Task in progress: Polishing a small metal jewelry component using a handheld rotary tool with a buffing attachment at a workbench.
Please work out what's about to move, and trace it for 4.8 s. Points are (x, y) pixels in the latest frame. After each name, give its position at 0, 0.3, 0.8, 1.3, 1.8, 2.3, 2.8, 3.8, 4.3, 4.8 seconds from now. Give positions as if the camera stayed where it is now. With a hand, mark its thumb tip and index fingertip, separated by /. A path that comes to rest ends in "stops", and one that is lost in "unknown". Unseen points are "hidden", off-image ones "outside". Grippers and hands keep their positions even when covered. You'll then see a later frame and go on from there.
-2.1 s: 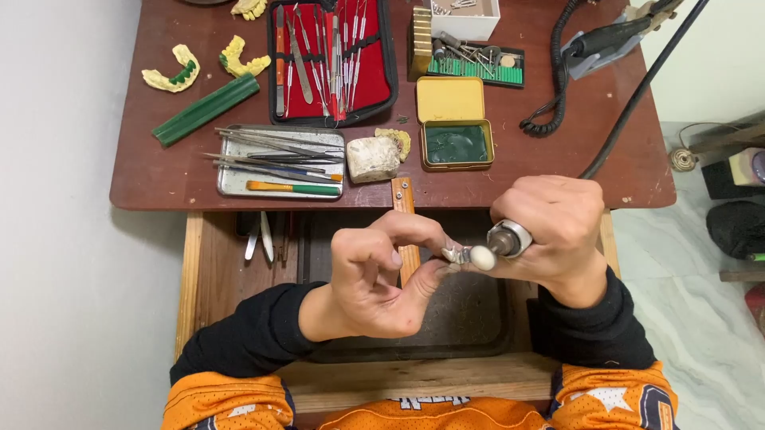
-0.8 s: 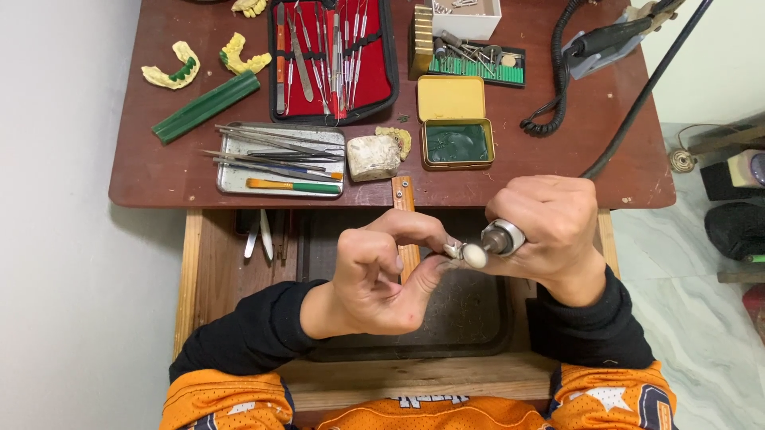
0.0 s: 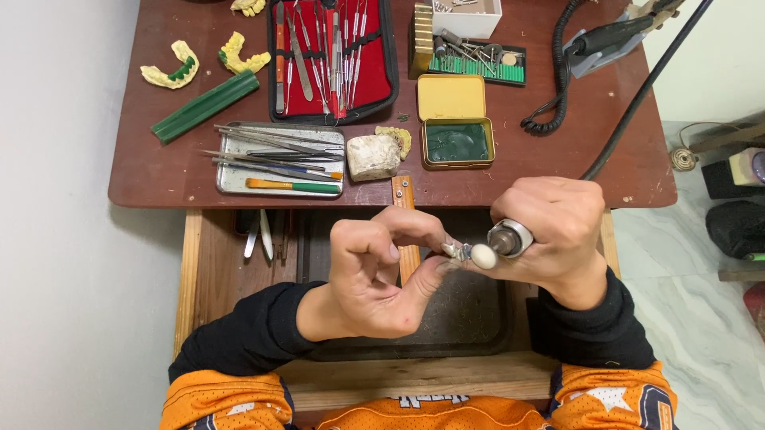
silver metal dental grill: (457, 251) (454, 247) (454, 247) (454, 247) (453, 246) (455, 248) (458, 250) (470, 238) (467, 237) (463, 240)
rotary handpiece with white buffing wheel: (510, 236) (503, 231) (505, 234) (503, 233) (504, 233) (519, 234) (510, 232) (540, 279) (540, 287) (532, 278)
left hand: (450, 254)/(398, 256) (449, 253)/(401, 259) (450, 251)/(402, 263) (451, 249)/(402, 264) (452, 252)/(402, 267) (449, 256)/(398, 262) (450, 256)/(402, 266) (456, 247)/(455, 241) (457, 249)/(447, 224) (452, 255)/(442, 231)
right hand: (457, 243)/(502, 231) (451, 234)/(501, 227) (455, 235)/(499, 228) (454, 233)/(498, 228) (458, 230)/(496, 227) (464, 242)/(505, 231) (459, 242)/(503, 226) (471, 242)/(478, 217) (470, 244)/(483, 218) (473, 255)/(475, 221)

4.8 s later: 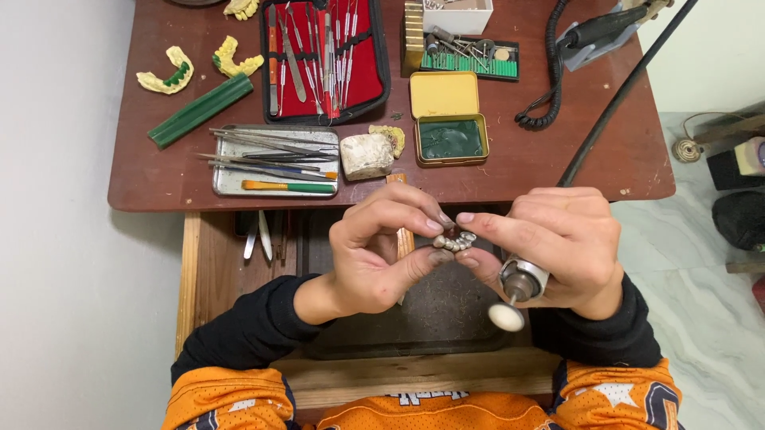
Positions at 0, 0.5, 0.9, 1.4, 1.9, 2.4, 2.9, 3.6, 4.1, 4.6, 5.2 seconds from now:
silver metal dental grill: (454, 240) (449, 246) (455, 243) (460, 244) (463, 268) (468, 272) (463, 275) (460, 256) (367, 125) (365, 122) (442, 242)
rotary handpiece with white buffing wheel: (524, 276) (518, 279) (523, 282) (525, 286) (513, 246) (515, 249) (505, 247) (512, 234) (423, 158) (421, 155) (515, 236)
left hand: (443, 255)/(433, 231) (451, 262)/(430, 243) (442, 249)/(435, 241) (451, 255)/(447, 237) (458, 277)/(446, 270) (464, 288)/(449, 277) (462, 292)/(449, 282) (454, 262)/(443, 259) (366, 135)/(351, 130) (363, 134)/(349, 127) (439, 254)/(420, 240)
right hand: (465, 255)/(466, 221) (460, 251)/(463, 223) (454, 250)/(467, 222) (462, 248)/(463, 222) (470, 281)/(500, 237) (483, 278)/(503, 235) (475, 278)/(502, 238) (443, 294)/(501, 226) (420, 166)/(425, 143) (431, 155)/(425, 139) (428, 301)/(502, 224)

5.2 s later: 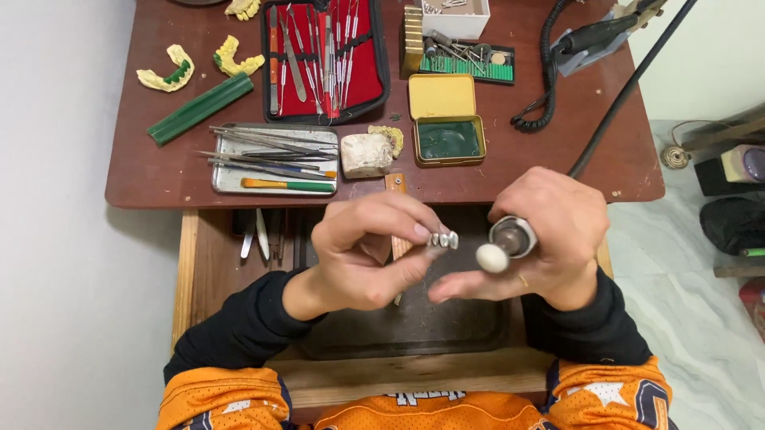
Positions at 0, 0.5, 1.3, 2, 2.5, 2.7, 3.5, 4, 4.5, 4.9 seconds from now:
silver metal dental grill: (443, 240) (458, 272) (452, 262) (450, 262) (451, 261) (450, 260) (452, 265) (457, 271) stops
rotary handpiece with white buffing wheel: (514, 235) (496, 247) (492, 244) (492, 239) (490, 248) (490, 245) (495, 243) (495, 252) (493, 255) (499, 248)
left hand: (440, 252)/(422, 238) (457, 278)/(447, 281) (453, 271)/(444, 274) (452, 269)/(444, 272) (454, 271)/(443, 273) (449, 271)/(442, 271) (448, 271)/(443, 278) (453, 277)/(445, 273) (460, 281)/(446, 271) (454, 279)/(443, 271)
right hand: (428, 299)/(500, 224) (461, 287)/(481, 236) (448, 278)/(478, 234) (443, 269)/(480, 231) (441, 276)/(478, 236) (442, 275)/(480, 236) (450, 277)/(480, 238) (464, 291)/(478, 241) (460, 290)/(475, 243) (462, 282)/(481, 235)

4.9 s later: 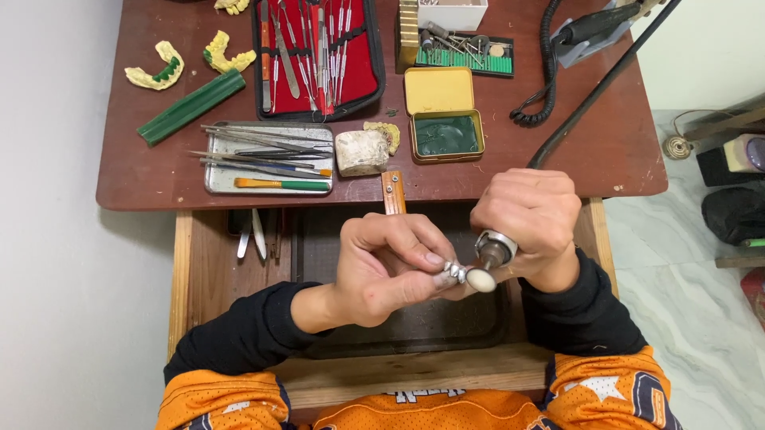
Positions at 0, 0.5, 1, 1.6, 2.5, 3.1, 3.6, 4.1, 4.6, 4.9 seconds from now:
silver metal dental grill: (454, 272) (454, 274) (452, 276) (451, 277) (449, 270) (441, 262) stops
right hand: (459, 284)/(478, 234) (462, 294)/(474, 238) (458, 288)/(477, 236) (454, 283)/(475, 239) (454, 292)/(472, 238) (439, 271)/(472, 233) (440, 270)/(477, 230) (443, 268)/(475, 232) (443, 266)/(477, 232) (436, 271)/(474, 235)

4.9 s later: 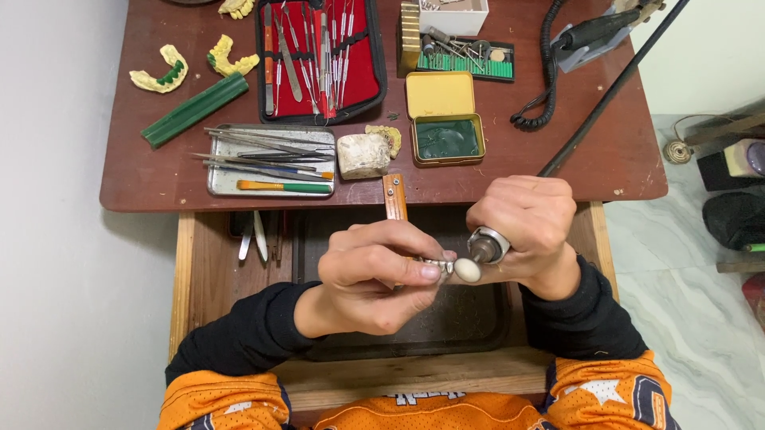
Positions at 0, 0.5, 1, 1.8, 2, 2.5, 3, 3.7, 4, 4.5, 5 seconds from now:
silver metal dental grill: (442, 265) (442, 265) (452, 270) (454, 267) (441, 251) (454, 238) (455, 236) (462, 265) (460, 276) (465, 273) (464, 271)
rotary handpiece with white buffing wheel: (488, 245) (489, 239) (505, 246) (505, 243) (515, 246) (535, 250) (515, 240) (494, 240) (490, 244) (494, 240) (499, 238)
left hand: (447, 278)/(439, 282) (450, 274)/(441, 281) (448, 275)/(442, 265) (455, 273)/(438, 275) (444, 254)/(428, 261) (449, 265)/(445, 239) (459, 263)/(441, 245) (462, 281)/(418, 262) (462, 281)/(416, 268) (464, 281)/(412, 269) (462, 284)/(409, 266)
right hand: (437, 273)/(476, 237) (440, 266)/(477, 235) (473, 279)/(486, 236) (466, 271)/(486, 236) (446, 260)/(497, 238) (462, 235)/(510, 234) (443, 297)/(501, 229) (453, 312)/(484, 229) (449, 326)/(483, 234) (453, 320)/(490, 230) (463, 310)/(492, 225)

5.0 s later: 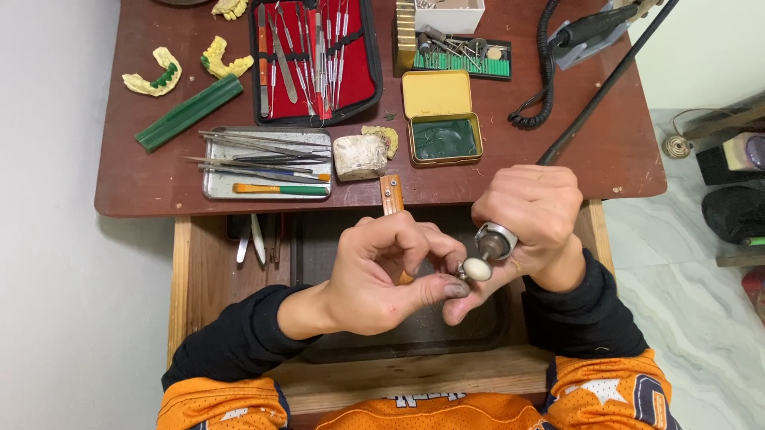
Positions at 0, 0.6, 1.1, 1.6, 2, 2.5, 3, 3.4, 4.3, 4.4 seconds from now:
right hand: (461, 313)/(489, 227) (449, 326)/(483, 229) (453, 330)/(488, 231) (451, 317)/(489, 229) (447, 314)/(490, 225) (447, 325)/(487, 230) (448, 322)/(487, 231) (450, 320)/(489, 226) (455, 320)/(497, 227) (453, 328)/(493, 231)

